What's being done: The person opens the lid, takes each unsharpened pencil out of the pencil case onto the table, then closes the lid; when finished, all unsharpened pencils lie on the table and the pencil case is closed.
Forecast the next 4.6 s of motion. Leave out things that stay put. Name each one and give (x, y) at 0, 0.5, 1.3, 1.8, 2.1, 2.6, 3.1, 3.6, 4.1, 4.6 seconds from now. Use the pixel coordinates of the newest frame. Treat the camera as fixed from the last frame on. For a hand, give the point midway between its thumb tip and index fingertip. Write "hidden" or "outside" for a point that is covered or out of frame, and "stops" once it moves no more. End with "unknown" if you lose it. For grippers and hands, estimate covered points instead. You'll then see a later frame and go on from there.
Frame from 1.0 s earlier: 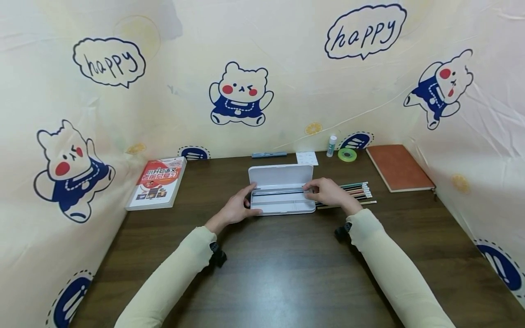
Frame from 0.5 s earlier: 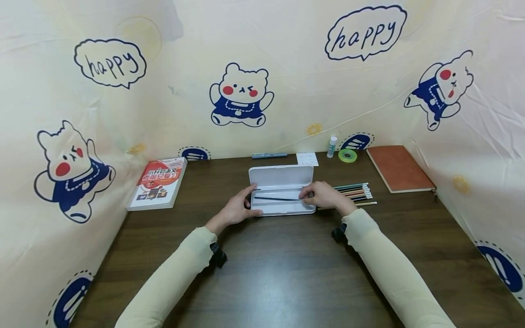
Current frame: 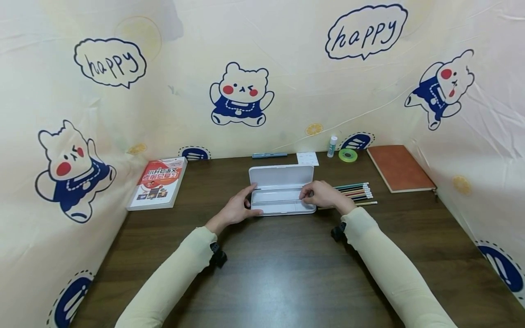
dark blue unsharpened pencil: (285, 200) (285, 199) (302, 197) (326, 196) (344, 198) (349, 203) (349, 207) stops
right hand: (294, 201) (294, 199) (312, 194) (338, 194) (353, 196) (361, 205) (360, 204) (353, 196) (334, 183) (312, 177)

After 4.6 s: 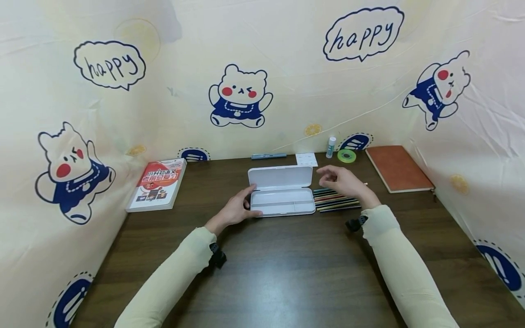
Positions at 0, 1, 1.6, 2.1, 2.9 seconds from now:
right hand: (311, 178) (305, 173) (304, 181) (302, 193) (300, 197)

